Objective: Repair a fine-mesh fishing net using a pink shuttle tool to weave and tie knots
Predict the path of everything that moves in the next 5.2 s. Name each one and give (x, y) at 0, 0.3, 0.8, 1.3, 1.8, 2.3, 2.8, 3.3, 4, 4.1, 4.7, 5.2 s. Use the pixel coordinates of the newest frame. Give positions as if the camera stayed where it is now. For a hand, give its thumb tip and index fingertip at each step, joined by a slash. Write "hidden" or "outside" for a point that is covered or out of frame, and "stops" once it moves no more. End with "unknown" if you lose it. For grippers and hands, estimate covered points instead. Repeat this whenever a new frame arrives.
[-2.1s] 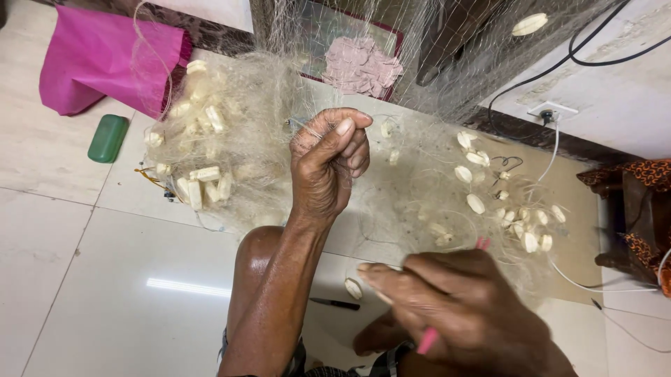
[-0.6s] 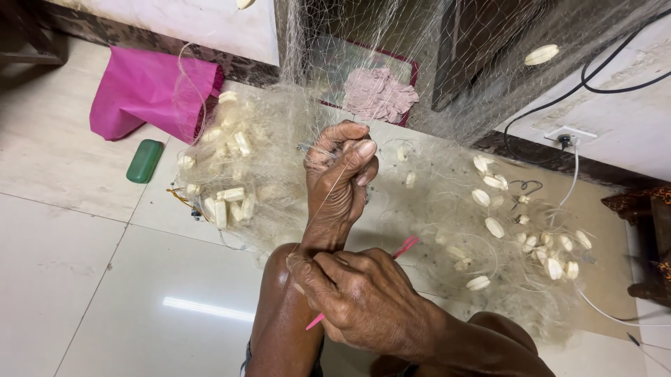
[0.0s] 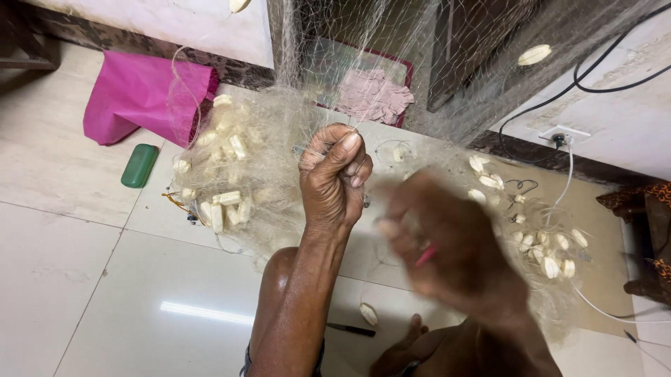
pink netting shuttle: (427, 254) (454, 155) (419, 156) (424, 160) (421, 156) (406, 148) (534, 214) (565, 271) (433, 274) (429, 273) (428, 277) (422, 278)
fine-mesh fishing net with floats: (372, 89) (380, 92) (381, 94) (382, 95) (384, 96) (384, 98) (385, 96) (381, 98) (387, 101) (388, 102) (394, 106) (398, 107)
left hand: (350, 143)/(346, 135) (363, 149)/(361, 141) (379, 155)/(377, 146) (381, 158)/(379, 149) (389, 157)/(389, 151) (398, 161)/(398, 176) (392, 158)/(389, 151) (387, 160)/(384, 155) (391, 170)/(391, 166) (392, 173)/(391, 167) (377, 159)/(393, 160) (375, 162)/(393, 159)
right hand: (385, 228)/(374, 191) (476, 159)/(451, 182) (405, 135)/(406, 132) (417, 137)/(421, 136) (413, 144)/(417, 136) (389, 160)/(386, 155) (559, 180)/(553, 189) (515, 271)/(498, 267) (369, 294)/(351, 279) (363, 295)/(347, 284) (363, 303)/(350, 288) (359, 311)/(349, 303)

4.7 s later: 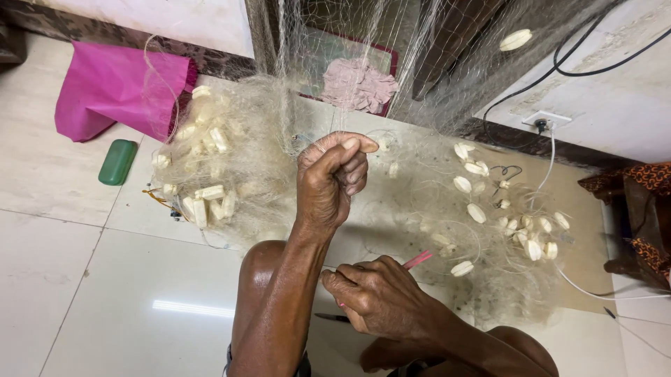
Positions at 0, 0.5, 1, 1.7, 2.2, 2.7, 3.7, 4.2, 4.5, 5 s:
pink netting shuttle: (409, 264) (403, 265) (384, 260) (386, 247) (369, 250) (363, 254) (386, 263) (371, 264) (366, 263) (382, 204)
fine-mesh fishing net with floats: (365, 88) (369, 89) (370, 84) (372, 83) (371, 83) (369, 84) (359, 79) (358, 79) (355, 78) (349, 78)
left hand: (351, 145)/(367, 145) (348, 148)/(368, 144) (350, 151)/(362, 140) (369, 161)/(370, 145) (364, 156)/(358, 142) (367, 155)/(360, 149) (341, 145)/(342, 133) (351, 153)/(343, 139) (341, 144)/(336, 138) (335, 142)/(332, 135)
right hand: (344, 293)/(330, 279) (340, 301)/(329, 294) (306, 311)/(282, 289) (297, 290)/(276, 266) (265, 289)/(246, 260) (251, 286)/(255, 268) (289, 312)/(268, 280) (277, 313)/(262, 291) (272, 308)/(265, 293) (469, 109)/(435, 100)

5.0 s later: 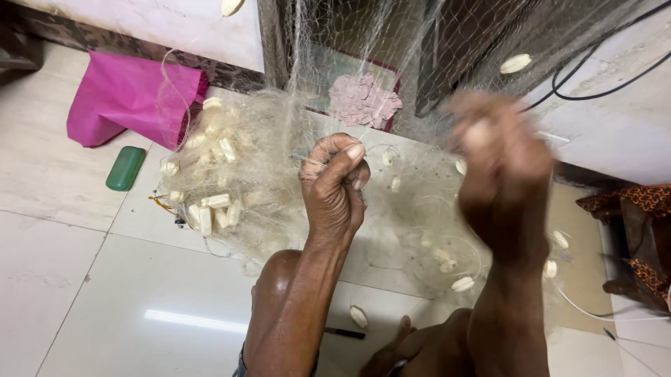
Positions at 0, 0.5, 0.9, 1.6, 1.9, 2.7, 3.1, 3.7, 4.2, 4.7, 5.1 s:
pink netting shuttle: (397, 212) (412, 159) (407, 156) (391, 154) (376, 145) (395, 151) (353, 194) (418, 259) (478, 318) (438, 289) (435, 279)
fine-mesh fishing net with floats: (369, 96) (364, 95) (358, 95) (360, 97) (364, 95) (374, 94) (381, 93) (380, 93) stops
left hand: (354, 154)/(351, 147) (363, 156)/(356, 151) (367, 159)/(362, 153) (376, 158)/(377, 160) (381, 159)/(376, 155) (392, 161)/(387, 154) (390, 162)/(382, 152) (374, 156)/(372, 150) (379, 163)/(377, 155) (372, 173)/(374, 154) (350, 158)/(360, 149)
right hand: (481, 127)/(450, 117) (422, 143)/(410, 159) (395, 130)/(396, 121) (371, 146)/(378, 131) (380, 136)/(383, 139) (392, 160)/(392, 134) (304, 243)/(292, 242) (444, 221)/(448, 190) (415, 347)/(396, 314) (373, 335)/(361, 325) (370, 306)/(363, 294)

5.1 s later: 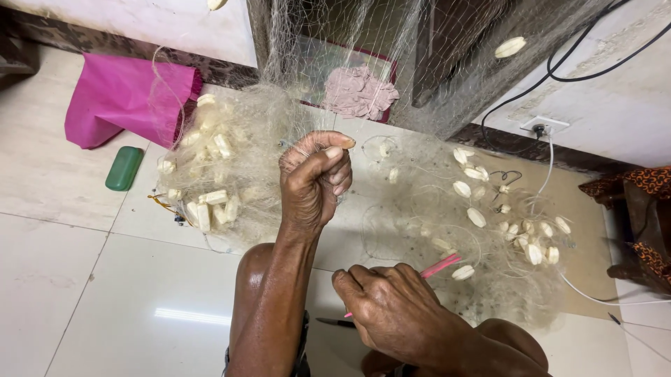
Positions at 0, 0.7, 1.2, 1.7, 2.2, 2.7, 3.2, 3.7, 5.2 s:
pink netting shuttle: (425, 273) (416, 275) (402, 277) (402, 275) (392, 268) (436, 273) (461, 205) (465, 213) (393, 176)
left hand: (335, 152)/(345, 144) (340, 154)/(341, 145) (349, 154)/(338, 141) (345, 148)/(337, 144) (356, 150)/(348, 149) (342, 149)/(343, 137) (332, 142)/(336, 140) (354, 155)/(356, 153) (376, 168)/(381, 159)
right hand: (360, 301)/(353, 289) (350, 316)/(329, 291) (329, 321)/(314, 300) (327, 314)/(313, 292) (330, 323)/(309, 307) (383, 268)/(363, 251) (443, 210)/(431, 213) (469, 224)/(466, 205) (391, 172)/(405, 155)

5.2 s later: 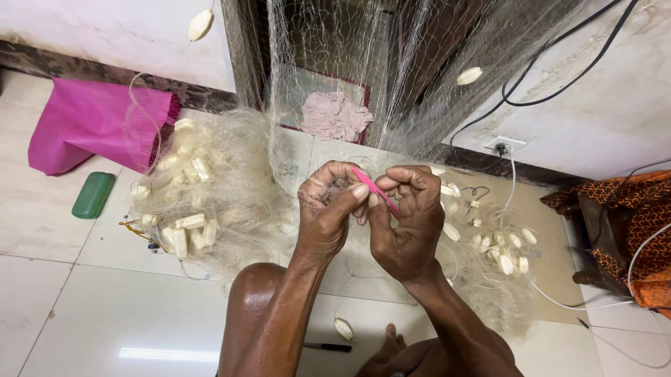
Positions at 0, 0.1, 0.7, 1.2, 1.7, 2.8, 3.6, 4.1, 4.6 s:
pink netting shuttle: (376, 192) (374, 193) (407, 207) (376, 191) (362, 179) (568, 197) (513, 231) (507, 220) (376, 310)
fine-mesh fishing net with floats: (354, 115) (352, 114) (345, 116) (352, 115) (351, 115) (346, 115) (341, 118) (355, 117) (354, 108)
left hand: (361, 186)/(364, 177) (366, 187)/(366, 179) (356, 194)/(354, 190) (365, 189)/(357, 183) (373, 187)/(365, 183) (336, 175)/(351, 170) (333, 177)/(342, 173) (335, 178)/(340, 174) (348, 192)/(336, 176)
right hand: (374, 189)/(387, 173) (372, 187)/(386, 172) (447, 245)/(453, 214) (378, 197)/(377, 178) (378, 189)/(384, 165) (566, 178)/(570, 189) (534, 202)/(495, 206) (516, 192)/(484, 163) (327, 321)/(282, 303)

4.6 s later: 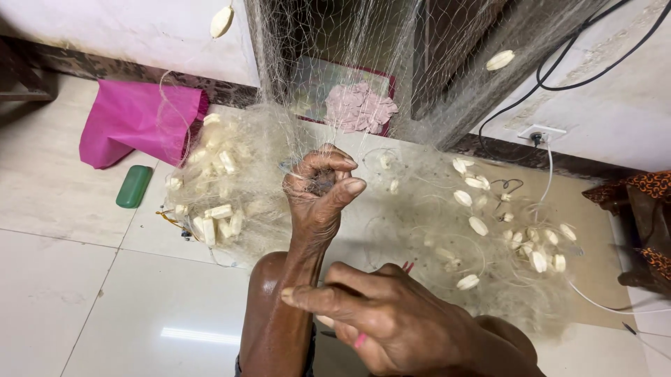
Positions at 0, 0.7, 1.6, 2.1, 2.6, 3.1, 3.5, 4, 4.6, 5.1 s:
pink netting shuttle: (383, 306) hidden (409, 194) (418, 229) (415, 217) (395, 192) (376, 187) (362, 184) (450, 192) (445, 201)
fine-mesh fishing net with floats: (365, 103) (342, 107) (335, 115) (319, 116) (319, 114) (323, 114) (331, 113) (341, 111) (339, 115) (345, 119)
left hand: (359, 187)/(347, 171) (318, 162)/(328, 164) (330, 173)/(331, 176) (302, 165)/(311, 170) (297, 157)/(309, 165) (325, 163)/(331, 175) (336, 165)/(342, 175) (346, 168)/(356, 174) stops
right hand: (334, 314)/(289, 295) (415, 215)/(389, 196) (397, 186)/(407, 184) (407, 242)/(391, 229) (408, 189)/(396, 187) (375, 185)/(389, 173) (362, 179)/(367, 179) (351, 183)/(354, 176) (444, 199)/(446, 191) (397, 194)/(417, 178)

